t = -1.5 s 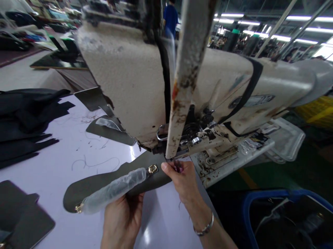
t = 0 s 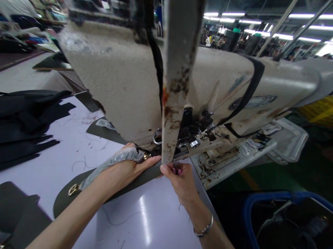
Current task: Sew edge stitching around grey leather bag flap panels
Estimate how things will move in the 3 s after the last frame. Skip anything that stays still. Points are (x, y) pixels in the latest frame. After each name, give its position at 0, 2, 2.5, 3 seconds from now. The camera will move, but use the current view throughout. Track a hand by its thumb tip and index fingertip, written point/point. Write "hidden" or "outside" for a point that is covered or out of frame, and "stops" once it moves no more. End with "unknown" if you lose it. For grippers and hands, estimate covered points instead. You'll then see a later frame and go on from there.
grey leather flap panel with wrapped handle: (116, 176) hidden (90, 206) (158, 209)
pink thread snips: (177, 170) hidden (164, 166) (174, 165)

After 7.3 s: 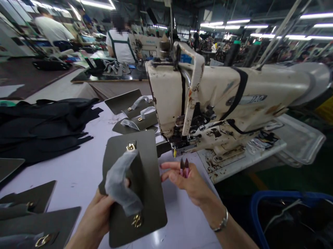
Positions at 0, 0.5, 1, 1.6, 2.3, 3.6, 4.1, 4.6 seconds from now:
grey leather flap panel with wrapped handle: (133, 187) (146, 149) (146, 140) (148, 136) (147, 134) (127, 167) (128, 174) (154, 163)
pink thread snips: (184, 169) (188, 168) (184, 159) (183, 157) (178, 158) (183, 158) (186, 158) (189, 156)
left hand: (129, 178)/(126, 174) (145, 146)/(140, 141) (149, 136)/(145, 133) (151, 131)/(149, 130) (151, 129)/(148, 126) unknown
right hand: (167, 177)/(162, 169) (168, 171)/(166, 173) (172, 154)/(166, 165) (172, 148)/(166, 161) (170, 147)/(165, 160) (172, 150)/(174, 161) (175, 152)/(178, 164) (179, 149)/(182, 164)

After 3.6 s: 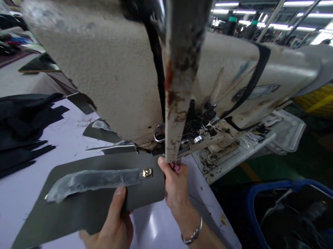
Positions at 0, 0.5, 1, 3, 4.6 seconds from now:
grey leather flap panel with wrapped handle: (96, 194) (99, 203) (138, 180) (139, 184) (141, 182)
pink thread snips: (176, 167) (179, 167) (182, 165) (180, 161) (183, 175)
right hand: (162, 158)/(164, 172) (165, 160)/(169, 175) (170, 158)/(175, 175) (166, 162)/(167, 170) (170, 172)/(172, 186)

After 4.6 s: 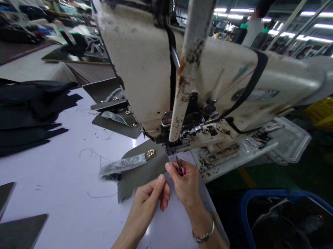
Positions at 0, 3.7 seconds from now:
grey leather flap panel with wrapped handle: (140, 169) (121, 184)
pink thread snips: (180, 167) (168, 159)
left hand: (164, 180)/(166, 205) (153, 147)/(150, 165)
right hand: (168, 164)/(168, 177) (159, 148)/(154, 158)

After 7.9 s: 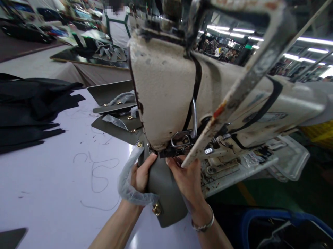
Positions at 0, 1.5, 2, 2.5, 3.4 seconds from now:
grey leather flap panel with wrapped handle: (161, 187) (139, 179) (137, 177) (141, 181) (151, 180)
pink thread snips: (181, 162) (178, 166) (178, 165) (173, 170) (178, 170)
right hand: (168, 157)/(173, 172) (165, 161)/(160, 173) (164, 160)/(160, 173) (159, 164)/(159, 177) (163, 169)/(164, 179)

